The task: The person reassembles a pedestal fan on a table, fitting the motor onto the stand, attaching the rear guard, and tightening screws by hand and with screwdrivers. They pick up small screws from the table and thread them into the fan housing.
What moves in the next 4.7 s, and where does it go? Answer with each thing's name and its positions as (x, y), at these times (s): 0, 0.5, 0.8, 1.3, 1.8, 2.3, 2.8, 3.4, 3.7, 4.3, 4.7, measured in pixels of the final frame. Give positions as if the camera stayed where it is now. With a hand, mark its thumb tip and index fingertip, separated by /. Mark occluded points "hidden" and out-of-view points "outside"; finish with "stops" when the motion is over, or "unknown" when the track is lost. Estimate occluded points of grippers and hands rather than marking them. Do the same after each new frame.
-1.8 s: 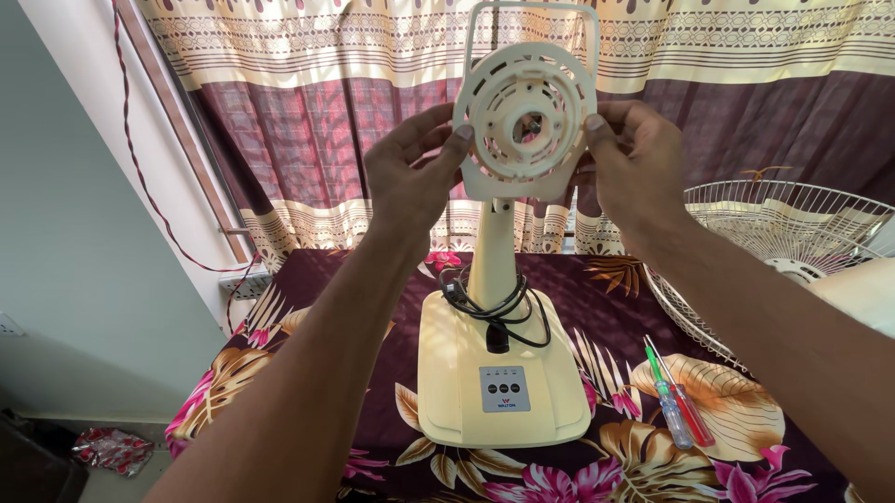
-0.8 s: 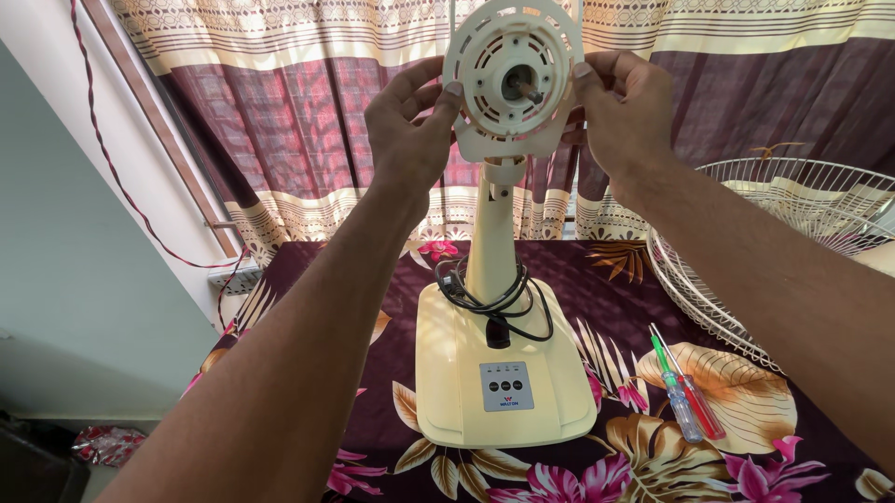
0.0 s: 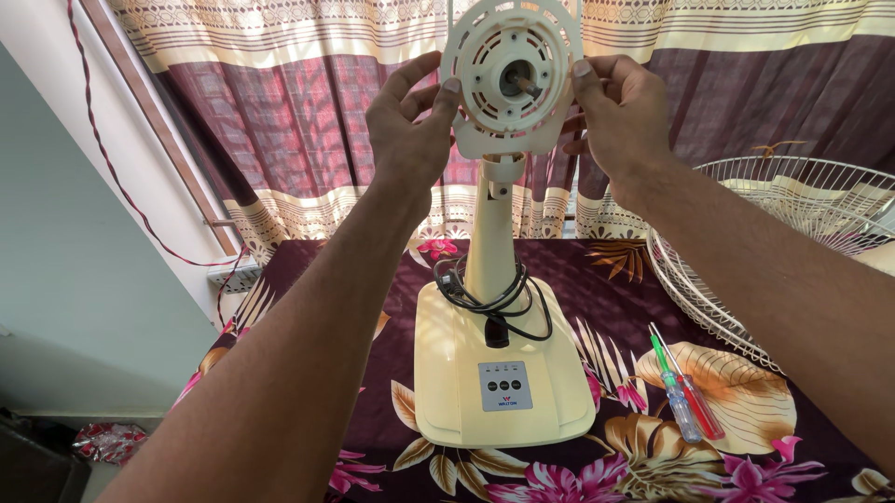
cream round fan motor faceplate with handle: (513, 74) (512, 74) (512, 73) (507, 118) (507, 118) (507, 118) (507, 118) hidden hidden hidden hidden
small metal screw: hidden hidden hidden hidden hidden hidden hidden (383, 329) (383, 329) (382, 328) (420, 304)
left hand: (456, 86)/(440, 61) (456, 90)/(437, 57) (453, 96)/(434, 70) (464, 225)/(459, 214) (492, 250)/(489, 244) (458, 269)/(459, 263) (392, 290)/(396, 287) (381, 343)/(375, 324) (390, 347)/(386, 335) (391, 334)/(384, 336) (423, 305)/(416, 308)
right hand: (580, 63)/(569, 76) (578, 69)/(573, 79) (583, 85)/(577, 87) (574, 223)/(570, 226) (568, 243)/(563, 249) (525, 262)/(520, 270) (443, 286)/(445, 289) (408, 319)/(415, 317) (418, 324)/(425, 321) (432, 323)/(437, 321) (438, 300)/(441, 303)

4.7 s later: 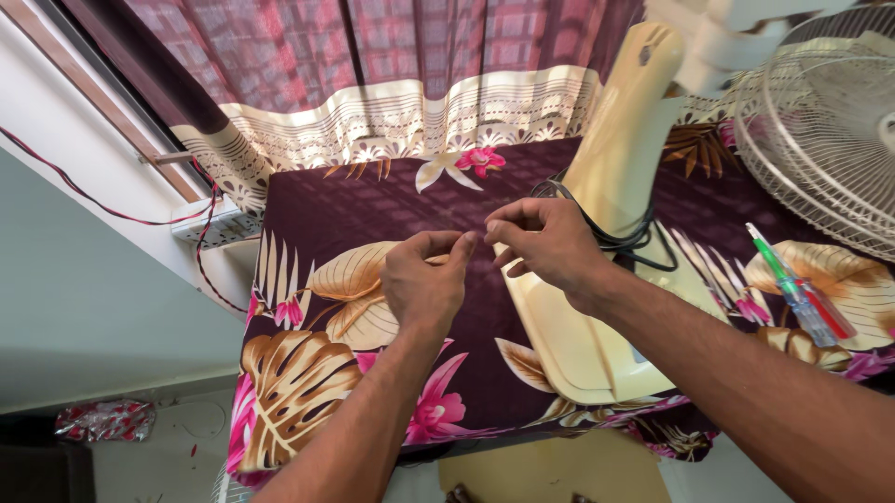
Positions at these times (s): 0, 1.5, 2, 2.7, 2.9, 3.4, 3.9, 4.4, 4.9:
small metal screw: (474, 238) outside outside outside outside outside outside hidden hidden
left hand: (470, 237)/(458, 240) outside outside outside outside outside outside outside outside
right hand: (491, 229)/(488, 231) outside outside outside outside outside outside outside outside

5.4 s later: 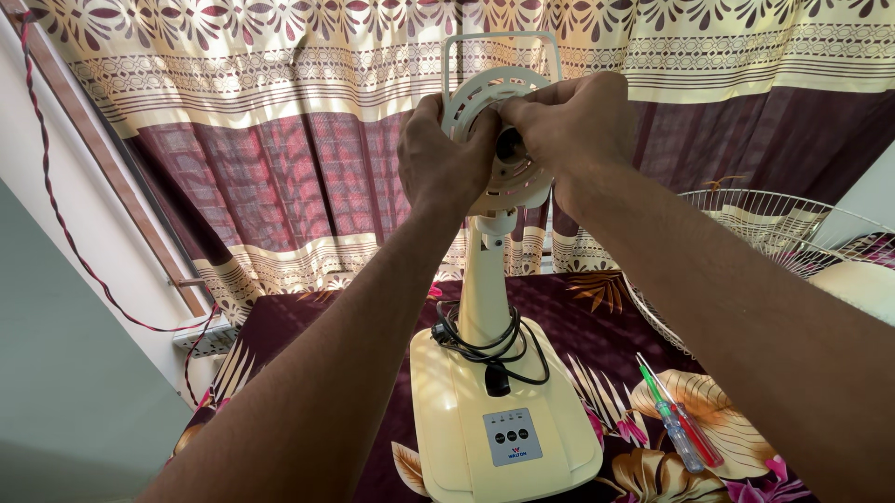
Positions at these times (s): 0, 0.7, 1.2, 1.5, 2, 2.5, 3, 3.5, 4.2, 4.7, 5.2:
left hand: (494, 113)/(454, 113) (492, 112)/(456, 111) (494, 110)/(453, 107) (492, 108)/(454, 109) (495, 112)/(453, 108) (494, 111)/(451, 107) (491, 116)/(447, 103) (490, 170)/(428, 152) (509, 267)/(506, 271) (543, 288)/(545, 295) (601, 345)/(617, 361)
right hand: (506, 107)/(523, 115) (512, 107)/(530, 115) (511, 103)/(526, 112) (511, 100)/(530, 111) (510, 97)/(528, 110) (506, 106)/(523, 115) (534, 98)/(531, 124) (550, 156)/(566, 184) (594, 263)/(603, 276) (637, 281)/(639, 292) (668, 354)/(663, 365)

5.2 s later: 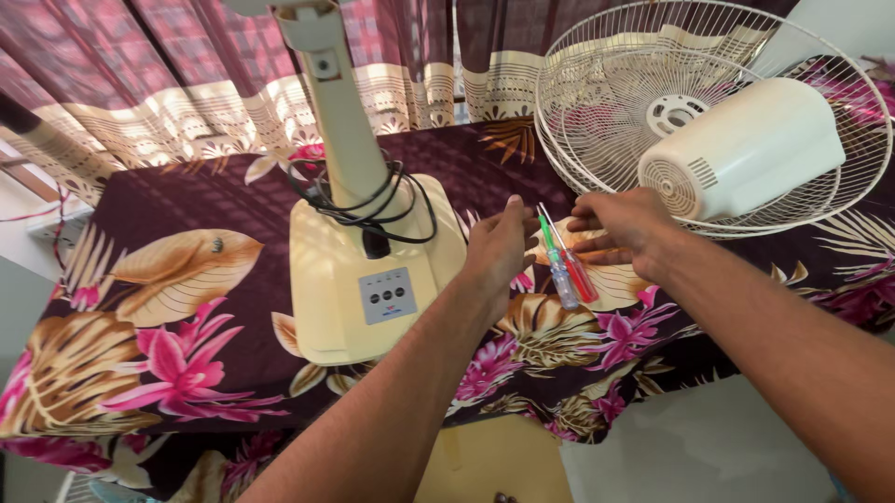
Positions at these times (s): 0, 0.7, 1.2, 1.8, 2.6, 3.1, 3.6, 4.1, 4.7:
red-handled screwdriver: (573, 263) (566, 265) (566, 244) (504, 136) (384, 27) outside outside outside outside
left hand: (515, 201)/(534, 216) (522, 232)/(547, 250) (510, 220)/(532, 233) (498, 116)/(505, 103) (467, 8)/(480, 5) outside outside outside outside
right hand: (581, 205)/(577, 216) (568, 278)/(569, 273) (562, 259)/(565, 249) (523, 148)/(520, 138) (459, 52)/(467, 76) outside outside outside outside

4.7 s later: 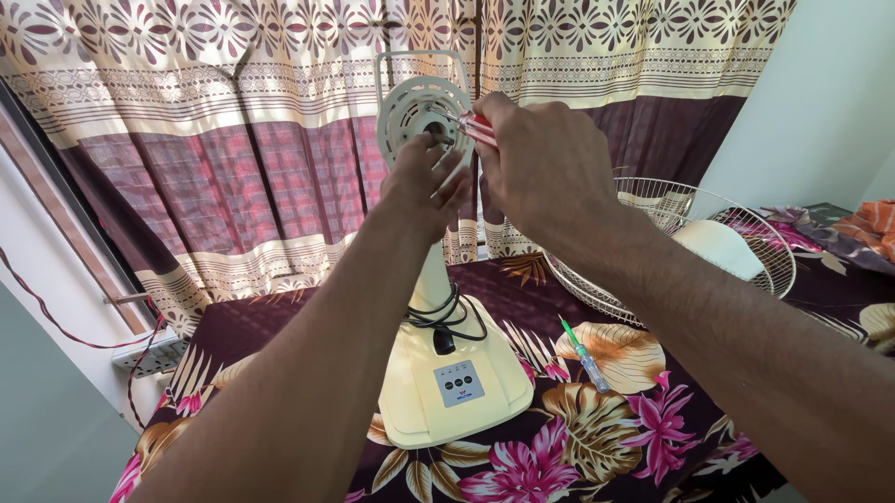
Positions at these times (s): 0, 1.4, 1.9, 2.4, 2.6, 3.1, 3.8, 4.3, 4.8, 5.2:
left hand: (430, 133)/(447, 142) (448, 123)/(471, 126) (448, 121)/(476, 131) (448, 117)/(475, 119) (445, 122)/(472, 123) (447, 123)/(476, 128) (441, 119)/(467, 122) (440, 128)/(469, 134) (439, 127)/(468, 134) (439, 121)/(464, 123)
right hand: (480, 143)/(486, 116) (480, 131)/(532, 144) (509, 103)/(500, 176) (494, 157)/(498, 125) (490, 152)/(498, 122) (500, 104)/(520, 175) (497, 165)/(507, 125) (486, 96)/(492, 176) (506, 90)/(490, 180) (488, 145)/(504, 102)

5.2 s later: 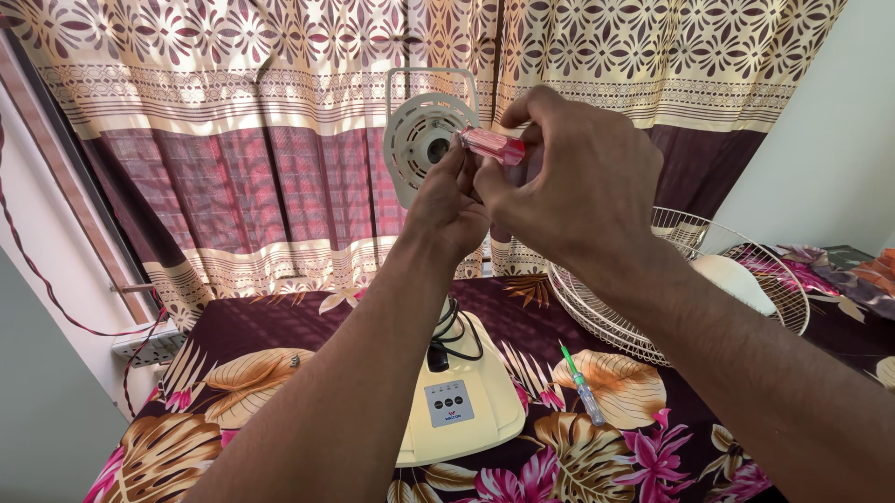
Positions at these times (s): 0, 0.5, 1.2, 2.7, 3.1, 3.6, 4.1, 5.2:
right hand: (495, 164)/(514, 123) (493, 117)/(524, 169) (495, 127)/(531, 139) (494, 163)/(514, 131) (504, 112)/(528, 191) (494, 163)/(528, 147) (494, 158)/(527, 157) (506, 179)/(527, 146)

